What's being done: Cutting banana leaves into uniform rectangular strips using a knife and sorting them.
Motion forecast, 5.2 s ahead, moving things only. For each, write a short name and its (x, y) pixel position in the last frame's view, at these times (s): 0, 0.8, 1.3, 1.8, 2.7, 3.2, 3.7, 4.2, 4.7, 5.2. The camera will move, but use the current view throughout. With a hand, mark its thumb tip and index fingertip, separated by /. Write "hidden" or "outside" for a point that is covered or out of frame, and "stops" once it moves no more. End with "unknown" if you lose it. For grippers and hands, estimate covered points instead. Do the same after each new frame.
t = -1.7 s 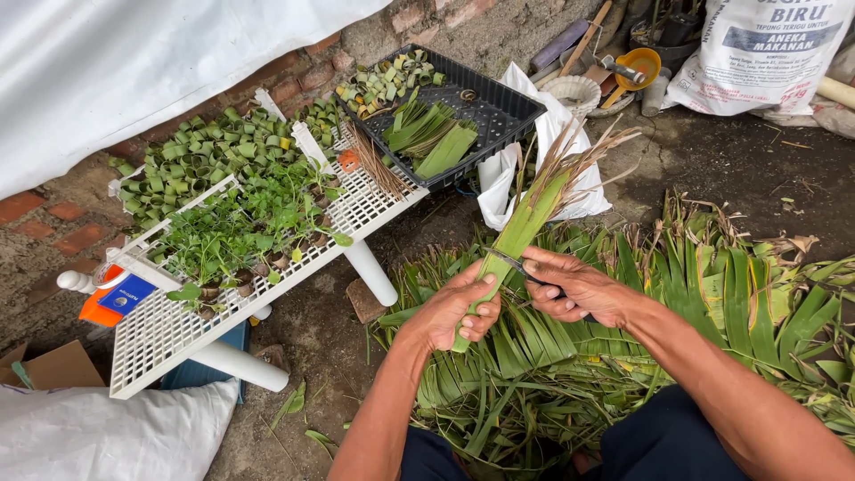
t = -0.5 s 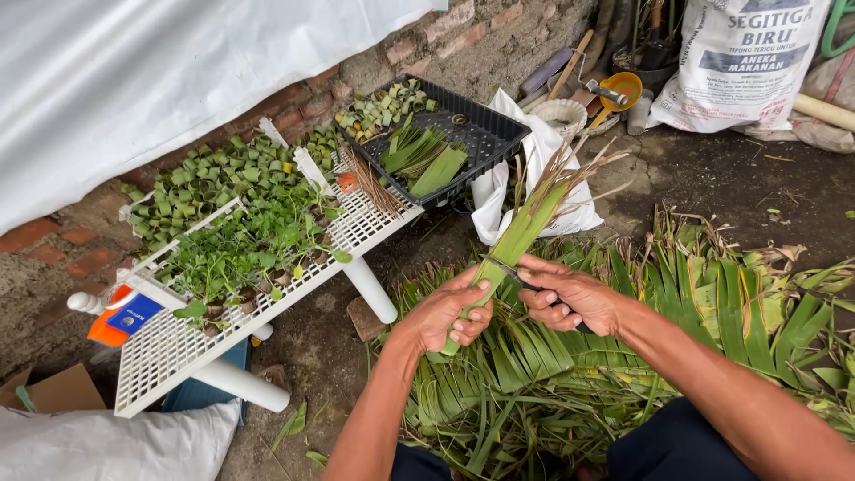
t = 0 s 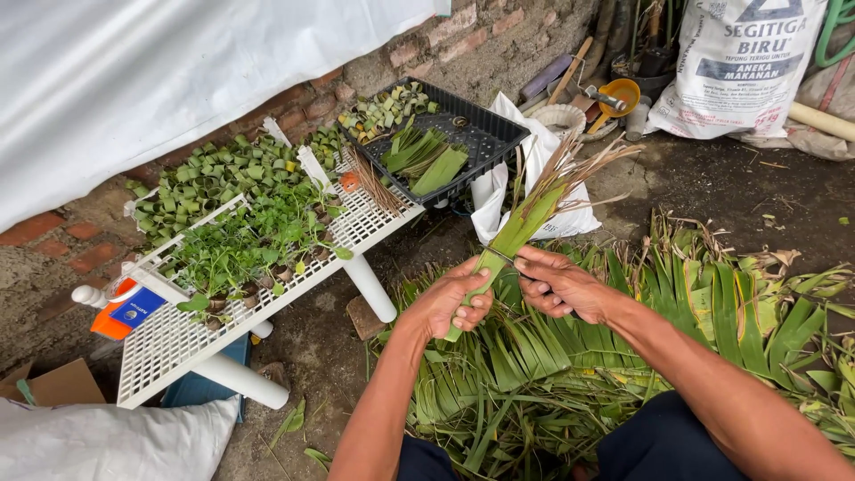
small black-handled knife: (518, 265) (510, 213) (492, 198) (487, 186) (478, 219) (473, 235) (512, 256) (514, 283) (533, 293) (693, 165)
bundle of banana leaf strips with dry tips: (521, 227) (525, 158) (500, 132) (499, 123) (463, 224) (445, 301) (448, 307) (452, 340) (470, 357) (426, 364)
left hand: (490, 274)/(498, 259) (468, 217)/(480, 206) (444, 202)/(456, 183) (424, 179)/(470, 210) (400, 175)/(480, 226) (470, 244)/(482, 242) (480, 265)/(476, 267) (484, 319)/(481, 316) (510, 338)/(504, 336) (457, 374)/(461, 344)
right hand: (524, 266)/(508, 247) (525, 219)/(497, 184) (505, 199)/(474, 162) (508, 191)/(473, 154) (505, 245)/(472, 228) (499, 247)/(460, 208) (524, 273)/(506, 248) (529, 290)/(520, 256) (551, 299)/(540, 266) (691, 190)/(710, 170)

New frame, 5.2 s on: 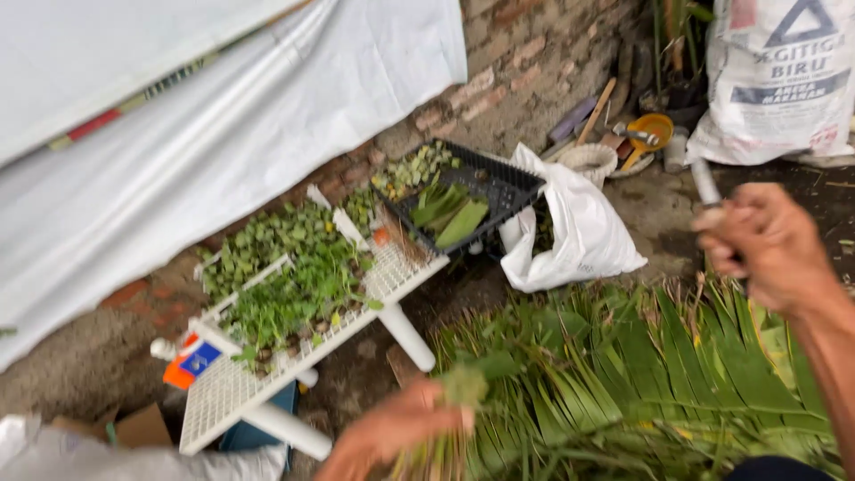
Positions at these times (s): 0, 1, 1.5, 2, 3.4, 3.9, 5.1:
small black-handled knife: (711, 198) (484, 317) (503, 311) (546, 299) (606, 282) hidden hidden
bundle of banana leaf strips with dry tips: (452, 408) (470, 332) (477, 312) (522, 298) (586, 274) (531, 303) (714, 245)
stack of rectangular green leaf pieces: hidden hidden (443, 318) (426, 316) (456, 207) (459, 270) (468, 214)
left hand: (479, 418)/(488, 387) (451, 283)/(453, 290) (408, 290)/(452, 291) (395, 291)/(439, 282) (444, 187)/(451, 185) (448, 249)/(454, 248) (471, 238)/(466, 230)
right hand: (713, 223)/(730, 202) (461, 341)/(484, 319) (481, 334)/(478, 333) (523, 314)/(522, 313) (572, 288)/(567, 285) (516, 320)/(510, 323) (686, 262)/(686, 272)

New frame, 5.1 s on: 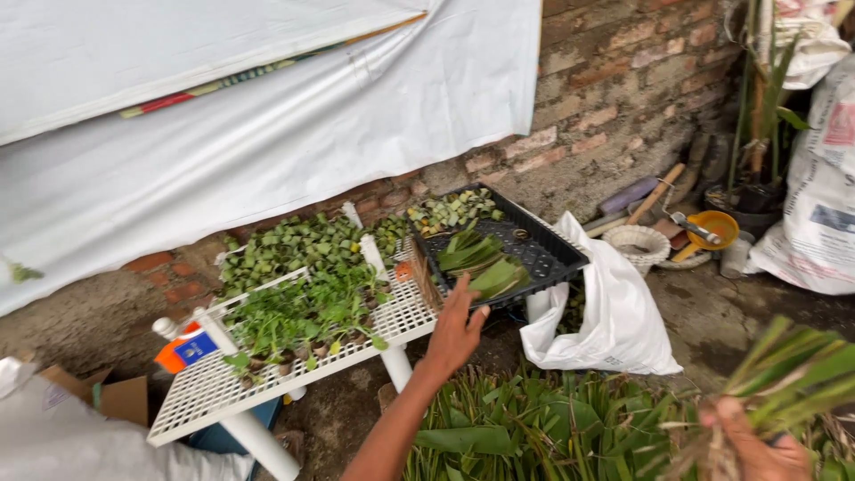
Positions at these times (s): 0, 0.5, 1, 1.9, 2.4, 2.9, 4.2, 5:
small black-handled knife: hidden hidden hidden hidden hidden hidden (542, 418) (534, 434)
bundle of banana leaf strips with dry tips: (761, 394) hidden hidden (457, 405) (412, 394) (421, 396) (467, 375) (473, 438)
left hand: (488, 308)/(485, 296) (447, 368)/(455, 353) (421, 356)/(424, 332) (460, 385)/(461, 362) (407, 364)/(408, 350) (415, 389)/(386, 344) (361, 381)/(419, 369) (463, 433)/(468, 420)

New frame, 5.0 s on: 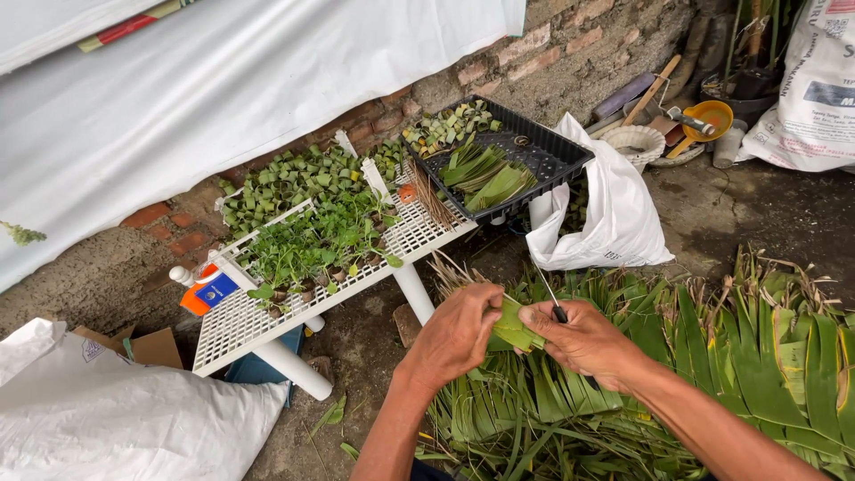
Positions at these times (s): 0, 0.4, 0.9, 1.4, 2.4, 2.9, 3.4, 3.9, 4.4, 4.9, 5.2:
small black-handled knife: (557, 309) (569, 293) (526, 322) (554, 305) (565, 278) (543, 290) (558, 284) (563, 289) (553, 290) (559, 288) (566, 281)
bundle of banana leaf strips with dry tips: (502, 318) (499, 266) (461, 294) (454, 294) (487, 278) (482, 275) (484, 270) (488, 270) stops
left hand: (493, 315)/(498, 302) (453, 298)/(435, 284) (446, 277)/(479, 268) (433, 264)/(453, 270) (491, 258)/(500, 254) (494, 262)/(502, 255) (500, 274)/(505, 248) (495, 284)/(510, 255) (503, 284)/(509, 258) (512, 277)/(506, 256) (505, 279)/(494, 259)
right hand: (529, 322)/(520, 323) (528, 303)/(529, 289) (487, 328)/(478, 324) (519, 316)/(517, 296) (530, 289)/(531, 282) (514, 312)/(519, 304) (527, 296)/(528, 301) (527, 299)/(530, 300) (518, 308)/(522, 302) (525, 307)/(527, 301) (530, 298)/(533, 292)

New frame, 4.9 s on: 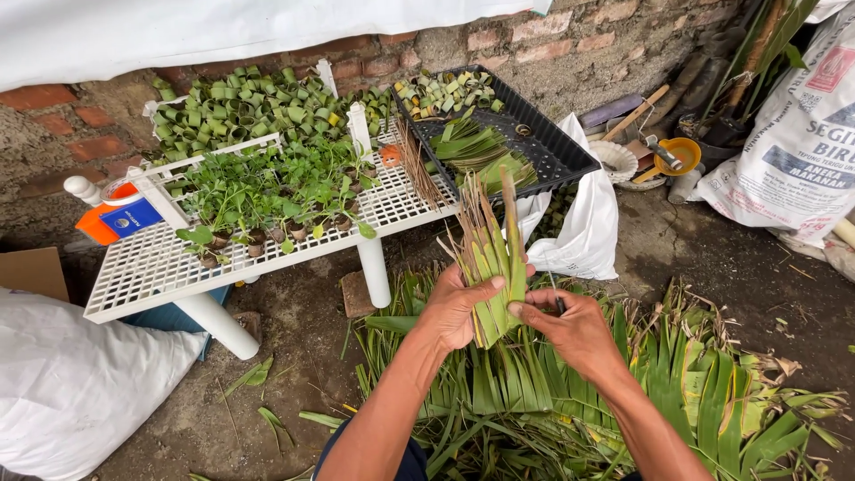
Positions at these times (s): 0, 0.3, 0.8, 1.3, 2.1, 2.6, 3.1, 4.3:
small black-handled knife: (558, 302) (565, 295) (576, 291) (570, 296) (636, 280) (544, 309) hidden (555, 307)
bundle of banana leaf strips with dry tips: (490, 270) (491, 270) (504, 272) (494, 274) (477, 282) (487, 280) (491, 272) (495, 271)
left hand: (521, 284)/(515, 257) (510, 283)/(499, 256) (504, 288)/(502, 259) (488, 295)/(483, 267) (492, 289)/(499, 255) (501, 293)/(500, 275) (495, 284)/(494, 265) (486, 310)/(470, 270)
right hand: (518, 315)/(519, 308) (523, 304)/(525, 298) (534, 301)/(538, 296) (531, 308)/(531, 296) (587, 274)/(584, 261) (519, 323)/(514, 311) (523, 314)/(523, 300) (514, 319)/(519, 310)

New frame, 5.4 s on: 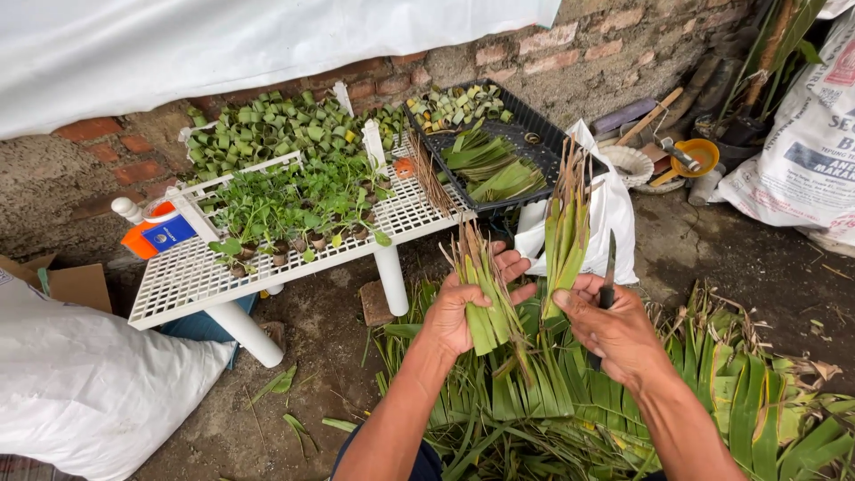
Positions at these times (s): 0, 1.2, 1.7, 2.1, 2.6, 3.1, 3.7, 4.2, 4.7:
small black-handled knife: (608, 289) (564, 310) (548, 311) (542, 347) (539, 346) (539, 350) (548, 351) (553, 357) (565, 365)
bundle of banana leaf strips with dry tips: (565, 238) (506, 262) (462, 265) (461, 289) (458, 283) (464, 287) (464, 279) (473, 282) (484, 274)
left hand: (493, 308)/(505, 248) (515, 277)/(532, 269) (464, 252)/(480, 250) (446, 262)/(473, 268) (449, 267)/(474, 278) (451, 270)/(476, 286) (471, 272)/(483, 268) (475, 274)/(491, 277) (496, 284)/(509, 286)
right hand: (562, 299)/(557, 290) (516, 323)/(515, 303) (500, 325)/(500, 307) (496, 350)/(495, 324) (490, 349)/(494, 335) (488, 348)/(497, 336) (496, 342)/(500, 335) (506, 343)/(509, 336) (515, 355)/(516, 347)

